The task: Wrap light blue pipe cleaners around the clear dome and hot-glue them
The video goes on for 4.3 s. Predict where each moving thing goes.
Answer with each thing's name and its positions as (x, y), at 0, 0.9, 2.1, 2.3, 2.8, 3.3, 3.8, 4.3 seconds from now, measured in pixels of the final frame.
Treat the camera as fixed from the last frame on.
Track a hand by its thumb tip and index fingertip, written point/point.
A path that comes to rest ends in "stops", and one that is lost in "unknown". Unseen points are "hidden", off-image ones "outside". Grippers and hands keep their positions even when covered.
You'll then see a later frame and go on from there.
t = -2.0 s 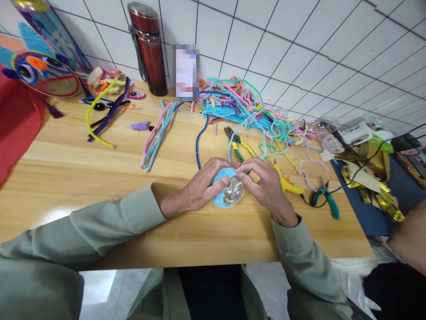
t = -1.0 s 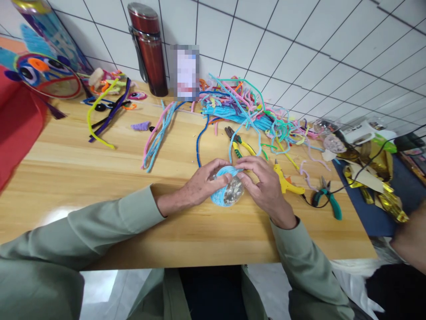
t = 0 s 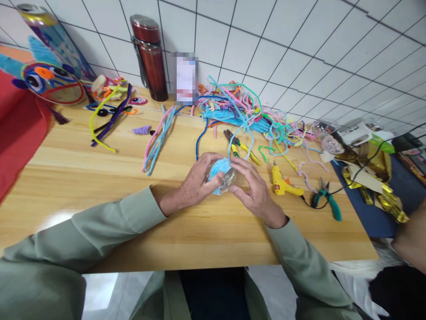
right hand: (228, 187)/(227, 164) (227, 188)/(230, 161) (238, 172)/(237, 175) (237, 172)/(236, 175) (237, 173)/(234, 174) (230, 184)/(231, 170) (225, 186)/(230, 169) (225, 185)/(230, 168)

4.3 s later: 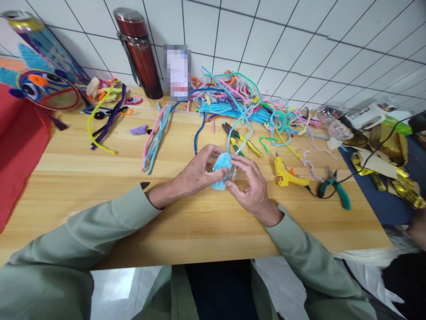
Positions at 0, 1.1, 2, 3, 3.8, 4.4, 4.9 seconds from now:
right hand: (225, 180)/(228, 162) (225, 181)/(227, 168) (226, 180)/(228, 164) (224, 181)/(227, 163) (223, 183)/(227, 162) (224, 183)/(228, 160) (242, 168)/(245, 154)

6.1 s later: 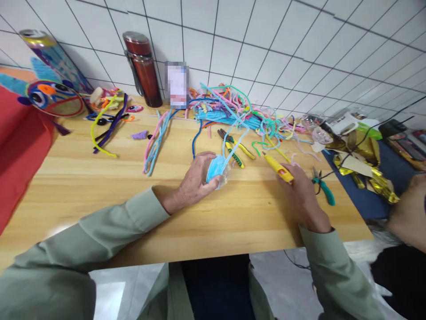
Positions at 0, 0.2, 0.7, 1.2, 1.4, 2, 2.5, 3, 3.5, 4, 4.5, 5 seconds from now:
yellow hot glue gun: (280, 169) (271, 169) (253, 167) stops
right hand: (277, 175)/(274, 167) (262, 177)/(262, 174) (248, 179)/(243, 178) (246, 180)/(240, 178) stops

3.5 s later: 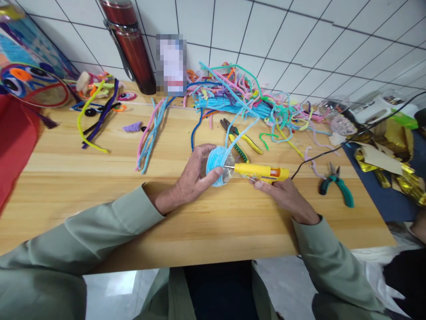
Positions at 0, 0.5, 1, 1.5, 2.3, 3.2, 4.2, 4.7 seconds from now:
yellow hot glue gun: (261, 172) (259, 171) (260, 170) (260, 170) (261, 171) (260, 171) (260, 172) (283, 164)
right hand: (251, 182)/(246, 179) (251, 183)/(244, 180) (250, 182)/(244, 178) (250, 181)/(244, 178) (250, 181)/(244, 178) (250, 181)/(244, 178) (250, 183)/(244, 179) (270, 172)/(267, 172)

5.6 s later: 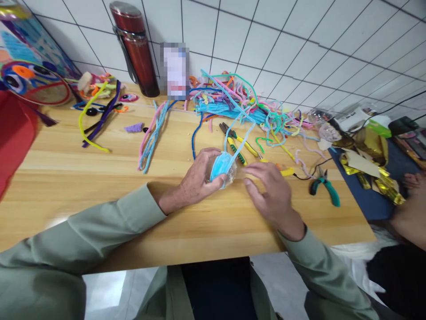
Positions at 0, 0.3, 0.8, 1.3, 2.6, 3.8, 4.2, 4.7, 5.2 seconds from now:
right hand: (249, 178)/(242, 171) (228, 187)/(224, 171) (226, 183)/(224, 169) (225, 182)/(222, 167) stops

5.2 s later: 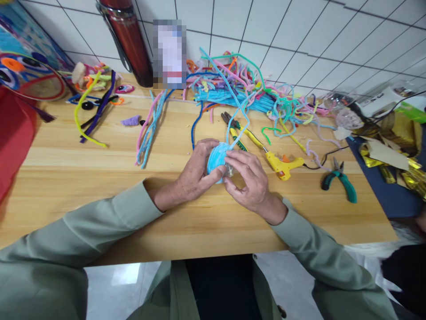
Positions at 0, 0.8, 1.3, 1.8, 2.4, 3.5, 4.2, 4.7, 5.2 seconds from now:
right hand: (225, 175)/(221, 159) (228, 175)/(222, 160) (226, 176)/(221, 161) (225, 176)/(221, 161) (224, 179)/(221, 165) (224, 180)/(224, 159) (224, 180)/(225, 159) (223, 180)/(228, 157) (224, 180)/(231, 156)

